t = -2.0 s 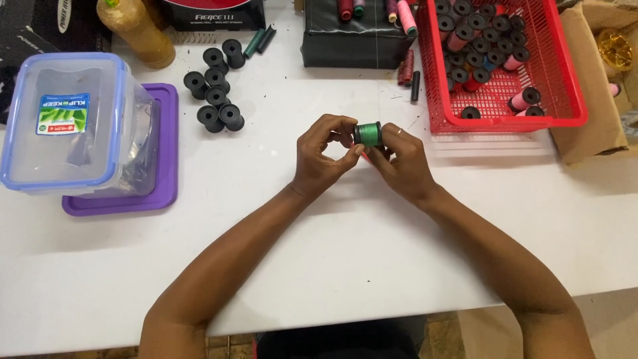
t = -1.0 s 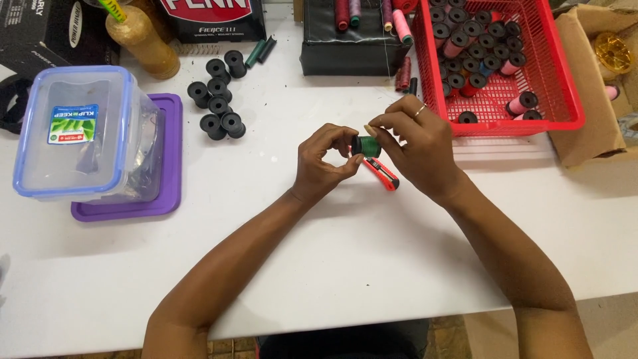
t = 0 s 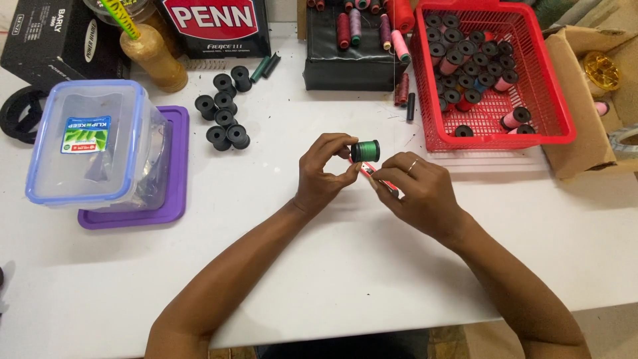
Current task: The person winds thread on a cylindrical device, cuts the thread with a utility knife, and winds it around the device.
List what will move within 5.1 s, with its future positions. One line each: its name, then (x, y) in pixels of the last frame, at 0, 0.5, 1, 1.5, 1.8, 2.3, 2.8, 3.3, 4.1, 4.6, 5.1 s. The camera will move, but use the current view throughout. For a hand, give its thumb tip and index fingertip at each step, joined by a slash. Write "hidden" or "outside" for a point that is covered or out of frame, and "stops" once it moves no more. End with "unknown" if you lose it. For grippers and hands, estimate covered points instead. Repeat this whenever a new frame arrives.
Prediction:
black spool of green thread: (365, 151) (369, 157) (370, 156) (369, 156) (371, 160) (374, 163) (371, 155) (373, 162) stops
left hand: (361, 161)/(355, 140) (365, 168)/(363, 148) (362, 165)/(361, 145) (362, 165)/(362, 146) (363, 169)/(366, 153) (365, 170)/(369, 157) (362, 162)/(366, 150) (364, 168)/(368, 157) (361, 164)/(367, 153) (363, 167)/(369, 158) (365, 170)/(359, 148)
right hand: (376, 179)/(377, 177) (381, 135)/(381, 135) (362, 156)/(364, 154) (377, 181)/(378, 181) (381, 139)/(384, 139) (367, 139)/(368, 141) (376, 182)/(375, 182) (372, 131)/(372, 131) (371, 185)/(375, 185) (373, 135)/(373, 139) (370, 142)/(371, 147)

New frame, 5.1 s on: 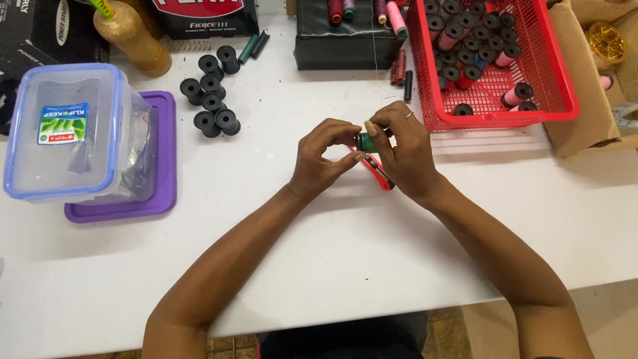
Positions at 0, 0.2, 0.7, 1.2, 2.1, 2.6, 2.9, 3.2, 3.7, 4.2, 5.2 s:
black spool of green thread: (368, 142) (369, 141) (372, 145) (366, 138) (374, 144) (375, 145) (371, 138) (373, 142) (378, 149) (374, 142) (372, 139)
left hand: (365, 153)/(358, 129) (363, 151)/(359, 127) (366, 153)/(364, 128) (360, 150)/(354, 125) (366, 156)/(366, 134) (367, 156)/(370, 139) (364, 150)/(365, 137) (366, 151)/(370, 143) (370, 155)/(374, 152) (366, 150)/(370, 148) (365, 148)/(367, 142)
right hand: (370, 122)/(371, 128) (380, 122)/(379, 127) (375, 111)/(377, 112) (365, 131)/(363, 132) (381, 106)/(379, 108) (370, 122)/(370, 123) (370, 161)/(371, 162) (390, 156)/(389, 154) (373, 121)/(373, 123) (381, 175)/(382, 174) (368, 157)/(363, 153)

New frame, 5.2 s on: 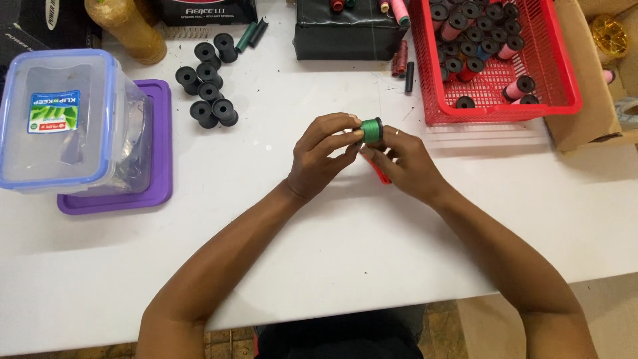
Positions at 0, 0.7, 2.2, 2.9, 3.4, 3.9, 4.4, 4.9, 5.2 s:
black spool of green thread: (370, 131) (376, 140) (379, 140) (375, 135) (378, 139) (374, 136) (374, 135) (378, 144) (373, 138)
left hand: (363, 140)/(365, 134) (366, 146)/(368, 140) (367, 149)/(367, 140) (365, 145)/(371, 135) (366, 148)/(367, 140) stops
right hand: (366, 150)/(361, 146) (382, 106)/(393, 105) (369, 101)/(376, 106) (379, 170)/(378, 168) (375, 102)/(384, 106) (365, 142)/(366, 141) (382, 162)/(384, 162) (369, 96)/(374, 102) (366, 137)/(365, 136)

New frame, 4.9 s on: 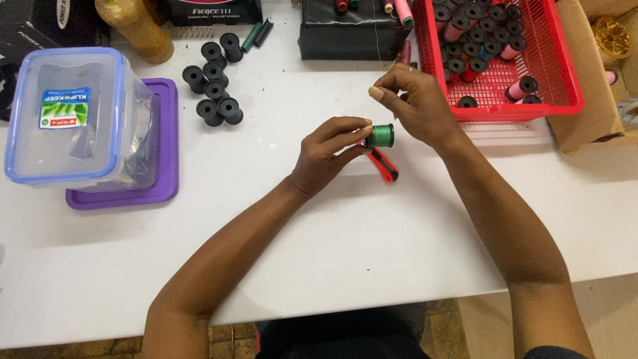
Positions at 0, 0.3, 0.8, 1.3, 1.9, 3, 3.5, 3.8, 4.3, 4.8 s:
right hand: (372, 90)/(377, 95) (368, 131)/(368, 130) (381, 151)/(383, 151) (369, 92)/(375, 97) (380, 163)/(379, 161) (370, 144)/(368, 142) (383, 155)/(384, 153) (377, 91)/(382, 96) (370, 147)/(373, 147) (388, 152)/(390, 152)

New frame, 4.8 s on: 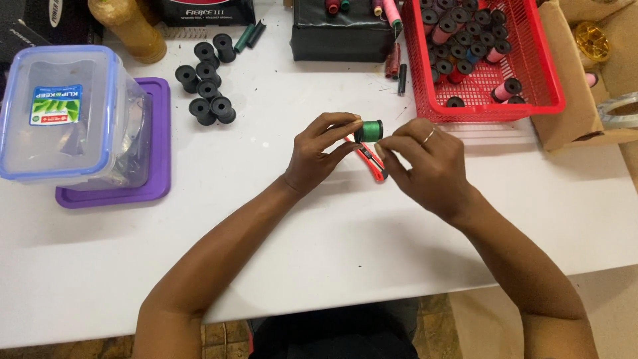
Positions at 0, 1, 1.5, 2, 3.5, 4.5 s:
black spool of green thread: (369, 131) (369, 132) (369, 135) (371, 136) (372, 137) (376, 144)
left hand: (359, 143)/(362, 119) (359, 143)/(362, 121) (360, 147)/(363, 122) (360, 147)/(365, 124) (363, 148)/(368, 131) (364, 153)/(370, 140)
right hand: (381, 145)/(383, 145) (370, 160)/(371, 160) (375, 113)/(376, 114) (366, 112)/(363, 115) (364, 138)/(369, 141) (364, 115)/(362, 116)

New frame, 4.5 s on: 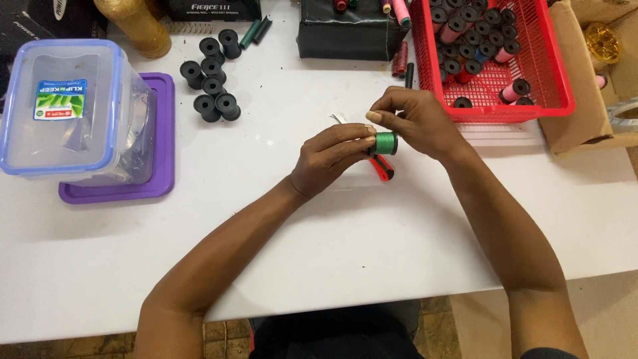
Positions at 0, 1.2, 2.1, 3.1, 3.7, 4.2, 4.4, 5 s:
black spool of green thread: (383, 144) (383, 142) (385, 141) (381, 142) (372, 136) (373, 136) (375, 138) (383, 149)
left hand: (370, 152)/(376, 139) (370, 150)/(371, 138) (372, 152)/(380, 143) (375, 156)/(373, 130) (366, 145)/(367, 128) (363, 145)/(366, 130) (366, 149)/(369, 130) (371, 159)/(376, 141)
right hand: (370, 113)/(369, 114) (377, 101)/(383, 105) (388, 149)/(389, 148) (383, 156)/(388, 151) (372, 178)/(369, 179) (397, 158)/(395, 169) (375, 175)/(376, 184) (384, 105)/(390, 103)

